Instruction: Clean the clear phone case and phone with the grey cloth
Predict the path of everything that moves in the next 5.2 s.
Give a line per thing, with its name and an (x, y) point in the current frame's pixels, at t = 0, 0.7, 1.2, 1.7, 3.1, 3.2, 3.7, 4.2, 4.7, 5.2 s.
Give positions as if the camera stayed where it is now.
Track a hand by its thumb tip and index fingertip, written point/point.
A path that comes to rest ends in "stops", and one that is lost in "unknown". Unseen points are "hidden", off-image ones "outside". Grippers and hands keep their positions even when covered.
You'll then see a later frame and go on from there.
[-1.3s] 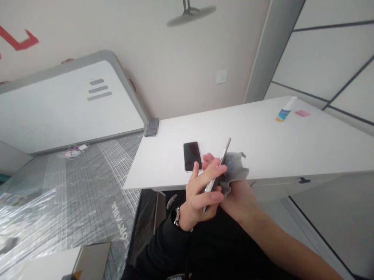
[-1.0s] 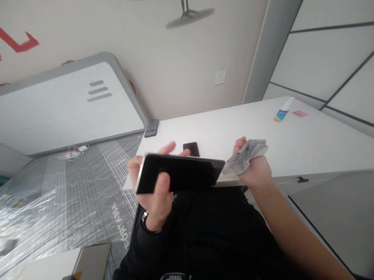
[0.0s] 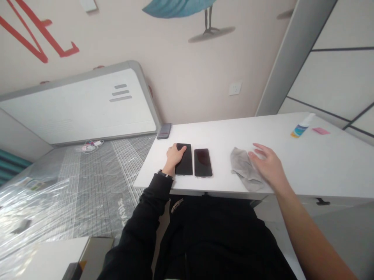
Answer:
black phone with pink edges: (203, 163) (202, 163) (207, 163) (211, 160) (208, 164) (208, 164) (208, 164) (212, 171) (215, 183) (226, 213)
clear phone case: (203, 163) (202, 163) (207, 163) (211, 160) (208, 164) (208, 164) (208, 164) (212, 171) (215, 183) (226, 213)
left hand: (186, 146)/(182, 146) (187, 149)/(184, 145) (194, 152)/(197, 152) (196, 145)/(198, 153) (200, 156)/(201, 158) (200, 156)/(201, 159) (199, 158)/(202, 157) (199, 170)/(202, 167) (195, 183)/(202, 176) (205, 197)/(216, 198)
right hand: (249, 152)/(250, 146) (199, 178)/(202, 159) (207, 174)/(210, 155) (213, 172)/(217, 150) (213, 174)/(215, 151) (213, 175)/(215, 152) (212, 175)/(215, 152) (219, 184)/(214, 158) (220, 199)/(211, 167) (237, 220)/(213, 194)

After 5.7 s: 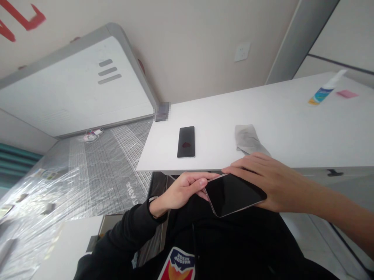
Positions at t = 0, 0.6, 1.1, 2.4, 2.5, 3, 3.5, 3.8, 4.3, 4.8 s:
black phone with pink edges: (234, 194) (234, 191) (234, 194) (234, 199) (234, 196) (221, 168) (218, 163) (216, 162) (225, 166) (228, 169)
clear phone case: (234, 194) (234, 191) (234, 194) (233, 198) (233, 194) (220, 169) (216, 164) (214, 163) (207, 157) (215, 165)
left hand: (209, 181)/(221, 177) (210, 196)/(222, 185) (217, 205)/(225, 191) (215, 202)/(228, 187) (213, 204)/(227, 183) (208, 185)/(212, 157) (198, 171)/(205, 148) (201, 176)/(202, 135) (216, 182)/(217, 141) (226, 197)/(221, 145)
right hand: (238, 191)/(223, 176) (249, 177)/(214, 174) (249, 178)/(219, 177) (240, 177)/(215, 176) (241, 176)/(216, 176) (219, 174)/(219, 150) (214, 178)/(217, 144) (209, 180)/(212, 143) (214, 190)/(221, 151) (222, 201)/(223, 155)

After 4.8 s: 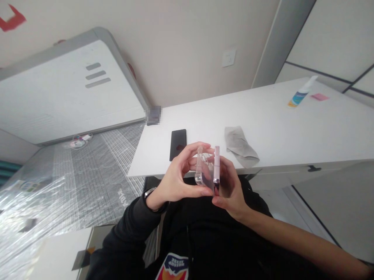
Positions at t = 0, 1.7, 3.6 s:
black phone with pink edges: (217, 171) (210, 122) (210, 122)
clear phone case: (204, 167) (202, 159) (197, 143)
grey cloth: (240, 145) (240, 145) (200, 164)
left hand: (215, 198)/(209, 148) (185, 141)/(208, 139) (188, 143)/(196, 132)
right hand: (212, 202)/(213, 157) (213, 123)/(213, 116) (201, 208)/(194, 163)

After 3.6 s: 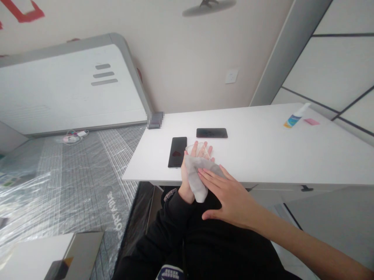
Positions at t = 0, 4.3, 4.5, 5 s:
grey cloth: (200, 174) (197, 155) (198, 158) (196, 169)
right hand: (197, 220)/(193, 172) (186, 173)/(196, 150) (186, 186)/(199, 157) (186, 203)/(192, 165)

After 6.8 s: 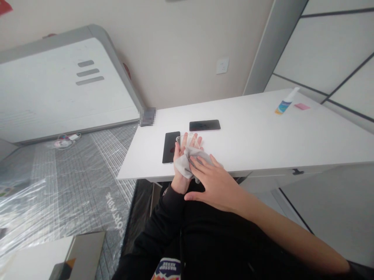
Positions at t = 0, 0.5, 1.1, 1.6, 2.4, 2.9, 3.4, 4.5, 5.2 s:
clear phone case: (189, 144) (192, 141) (192, 145) hidden hidden (192, 149) hidden (203, 160) (200, 158)
grey cloth: (190, 162) (189, 155) (192, 170) (185, 148) (191, 155) (198, 169) (187, 150) (208, 143) (214, 166)
right hand: (179, 201)/(186, 163) (180, 179)/(186, 154) (182, 204)/(190, 165) (173, 163)/(179, 142) (180, 173)/(190, 151) (189, 214)/(195, 170) (176, 168)/(181, 143) (206, 155)/(205, 133) (211, 169)/(208, 167)

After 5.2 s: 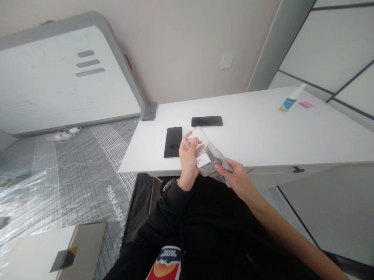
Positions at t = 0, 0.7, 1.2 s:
clear phone case: (202, 152) (208, 165) (213, 169)
left hand: (197, 136)/(192, 132) (215, 150)/(215, 135) (219, 153)/(221, 145)
right hand: (213, 163)/(209, 162) (211, 174)/(208, 163) (214, 167)/(212, 153)

